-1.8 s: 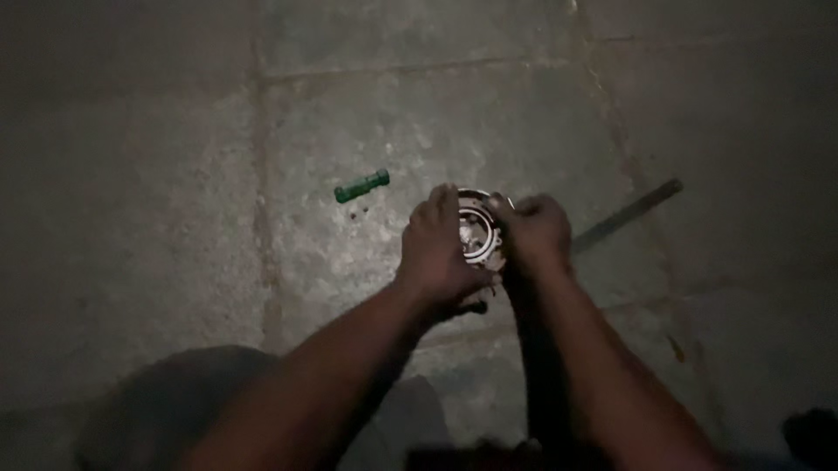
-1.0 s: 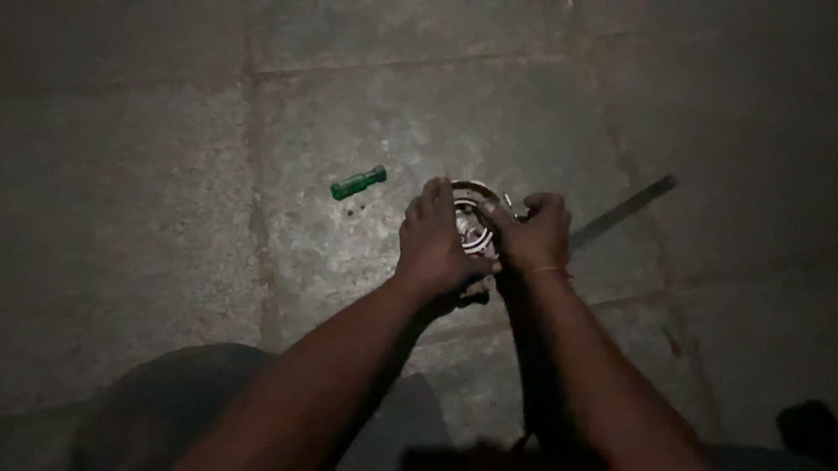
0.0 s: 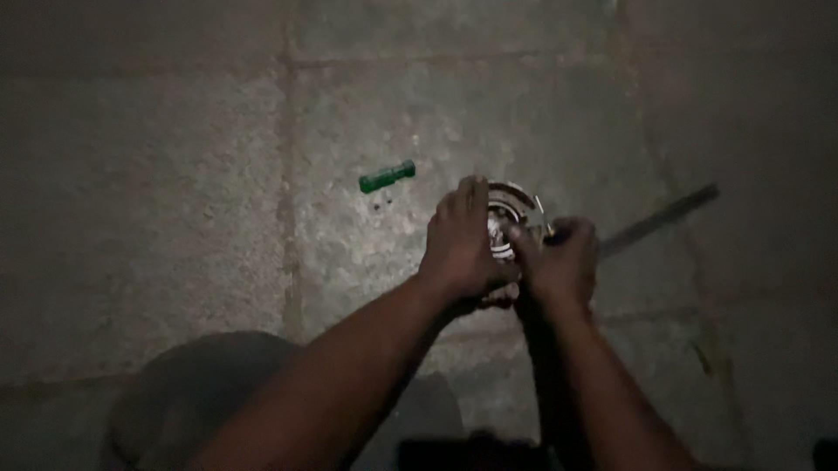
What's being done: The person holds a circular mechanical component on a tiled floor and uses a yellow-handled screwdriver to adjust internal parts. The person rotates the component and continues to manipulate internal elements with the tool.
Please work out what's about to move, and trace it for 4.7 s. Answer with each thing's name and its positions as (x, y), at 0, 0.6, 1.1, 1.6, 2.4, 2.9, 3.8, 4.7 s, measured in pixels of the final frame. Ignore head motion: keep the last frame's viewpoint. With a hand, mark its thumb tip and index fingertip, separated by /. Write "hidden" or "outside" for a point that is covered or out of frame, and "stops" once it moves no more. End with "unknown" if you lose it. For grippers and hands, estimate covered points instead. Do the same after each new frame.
circular metal mechanical component: (498, 233) (495, 228) (496, 218) (493, 212) (497, 212) (493, 209) (499, 206) (503, 204)
small gray piece of sandpaper: hidden hidden hidden hidden (523, 208) (507, 184) (521, 187) (521, 183)
left hand: (514, 273)/(476, 176) (517, 276)/(481, 177) (505, 267)/(489, 162) (510, 261)/(458, 163) (520, 262)/(461, 159) (512, 265)/(462, 161) (515, 267)/(466, 160) (520, 268)/(474, 159)
right hand: (509, 223)/(562, 220) (511, 217)/(560, 209) (514, 176)/(544, 181) (524, 182)/(547, 190) (531, 199)/(533, 200) (512, 186)/(548, 182) (514, 176)/(530, 171) (524, 182)/(546, 187)

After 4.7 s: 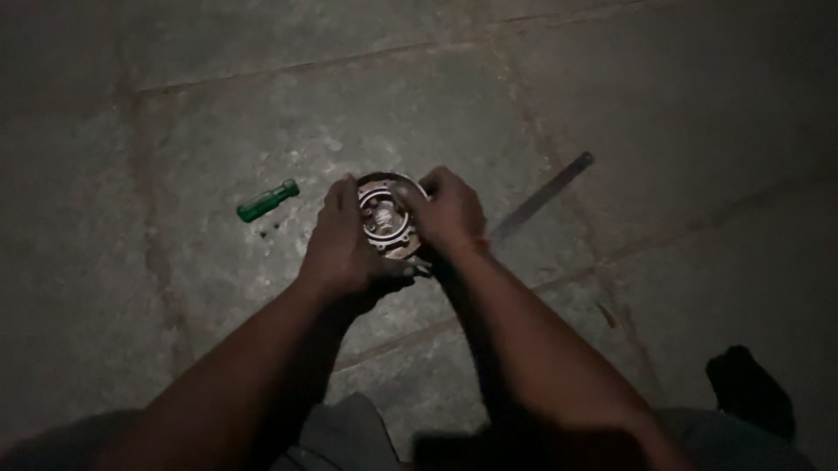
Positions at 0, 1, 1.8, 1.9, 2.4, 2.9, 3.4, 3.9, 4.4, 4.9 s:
small gray piece of sandpaper: (399, 194) (401, 210) (403, 224) (398, 214) (400, 214) (401, 217) (402, 210) (402, 213) (387, 197) (387, 197)
right hand: (401, 193)/(426, 193) (394, 197)/(415, 181) (394, 214)/(419, 184) (402, 214)/(432, 191) (394, 210)/(415, 188) (403, 210)/(426, 189) (411, 215)/(434, 196) (400, 202)/(424, 188) (391, 197)/(427, 190) (386, 188)/(424, 191)

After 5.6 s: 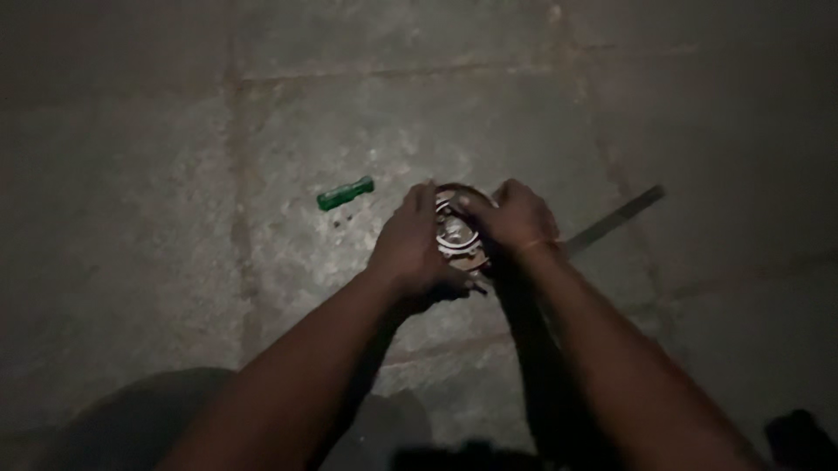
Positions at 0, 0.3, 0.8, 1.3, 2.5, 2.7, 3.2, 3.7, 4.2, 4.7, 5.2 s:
small gray piece of sandpaper: (457, 204) (462, 213) (471, 227) (466, 207) (463, 216) (460, 217) (453, 219) (457, 222) (461, 225) (466, 228) hidden
left hand: (469, 289)/(428, 177) (473, 289)/(428, 180) (462, 288)/(429, 177) (459, 291)/(424, 182) (456, 293)/(432, 187) (455, 297)/(433, 187) (455, 295)/(433, 186) (454, 294)/(434, 189) (455, 293)/(432, 186) (452, 293)/(436, 188) (451, 298)/(435, 194)
right hand: (455, 199)/(497, 199) (459, 192)/(502, 198) (476, 228)/(498, 242) (466, 205)/(496, 209) (461, 200)/(489, 203) (458, 208)/(489, 224) (457, 210)/(481, 216) (453, 199)/(482, 219) (452, 205)/(487, 216) (463, 218)/(487, 212) (475, 218)/(492, 217)

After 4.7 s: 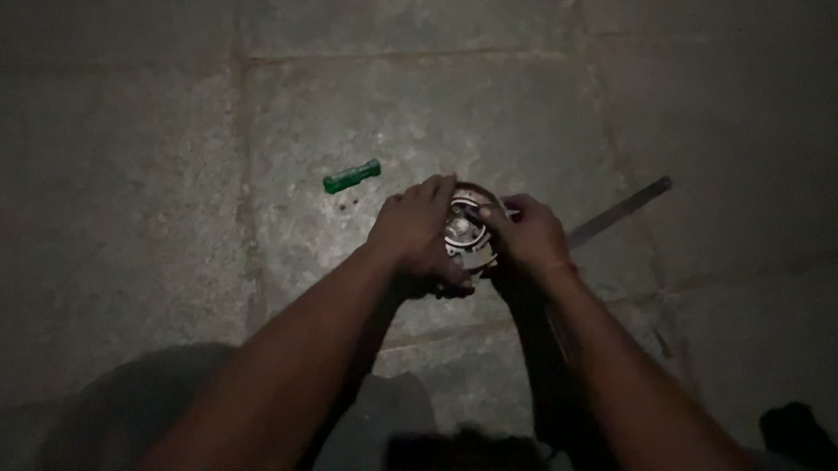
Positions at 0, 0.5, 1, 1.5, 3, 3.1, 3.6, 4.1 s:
circular metal mechanical component: (462, 229) (464, 229) (461, 227) (467, 229) (459, 205) (460, 203) (450, 188) (456, 187)
left hand: (461, 283)/(449, 171) (461, 288)/(448, 177) (461, 287)/(449, 174) (451, 284)/(470, 170) (470, 257)/(438, 150) (468, 252)/(440, 153) (453, 239)/(426, 141) (465, 240)/(435, 140)
right hand: (477, 205)/(501, 199) (489, 205)/(507, 204) (482, 208)/(502, 207) (497, 207)/(497, 211) (487, 200)/(500, 223) (480, 199)/(498, 215) (464, 189)/(487, 191) (477, 165)/(479, 179)

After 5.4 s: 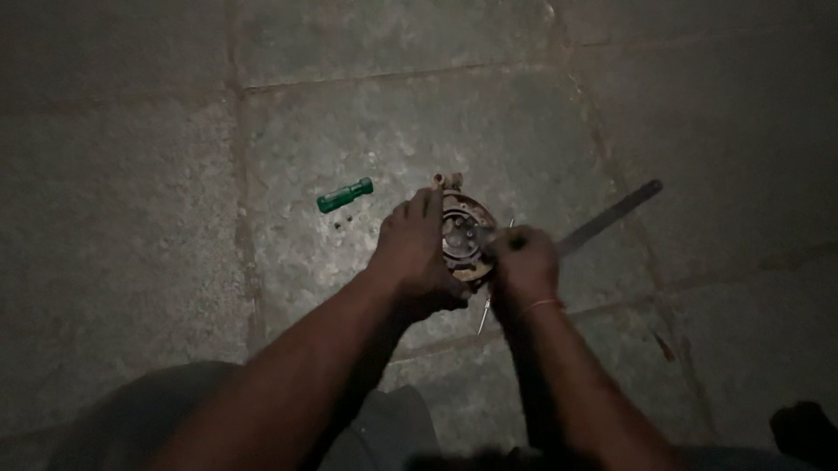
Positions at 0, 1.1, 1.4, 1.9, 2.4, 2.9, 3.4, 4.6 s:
circular metal mechanical component: (458, 238) (460, 239) (458, 243) (465, 225) (452, 223) stops
small gray piece of sandpaper: (486, 239) (475, 218) (475, 220) (490, 206) (489, 218) (469, 230) (471, 224) hidden
left hand: (464, 297)/(434, 186) (458, 297)/(442, 194) (455, 302)/(445, 192) (447, 280)/(461, 166) (457, 271)/(429, 159) (455, 278)/(427, 171) (459, 267)/(425, 171) (459, 269)/(426, 171)
right hand: (491, 236)/(497, 239) (475, 207)/(500, 213) (469, 209)/(490, 214) (495, 201)/(497, 197) (492, 211)/(497, 212) (469, 225)/(486, 225) (467, 214)/(496, 211) (473, 200)/(491, 207)

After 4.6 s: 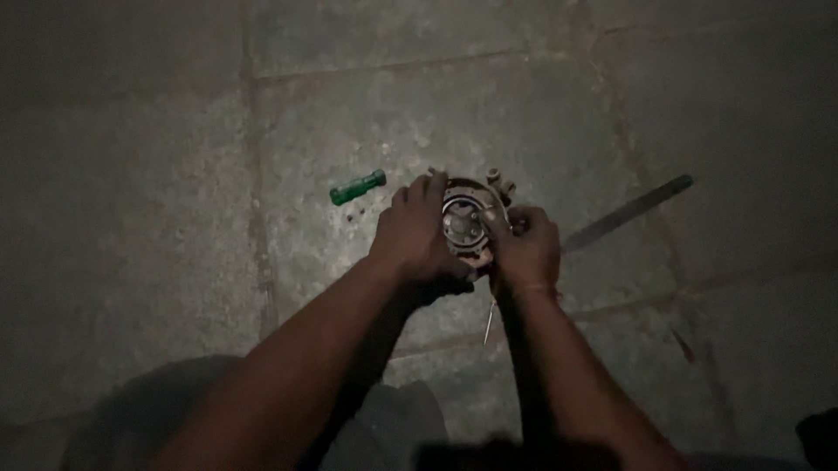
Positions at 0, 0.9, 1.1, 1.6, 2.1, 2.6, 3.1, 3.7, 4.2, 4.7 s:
yellow-handled screwdriver: (494, 298) (494, 298) (494, 298) (494, 298) (494, 298) (494, 298) (494, 298) (501, 282) (561, 190) (497, 189)
right hand: (488, 203)/(507, 209) (461, 182)/(518, 171) (468, 179)/(516, 168) (464, 181)/(520, 168) (479, 192)/(532, 176) (482, 202)/(517, 168) (569, 219)/(577, 221) (507, 285)/(530, 289) (544, 207)/(562, 194) (500, 216)/(506, 207)

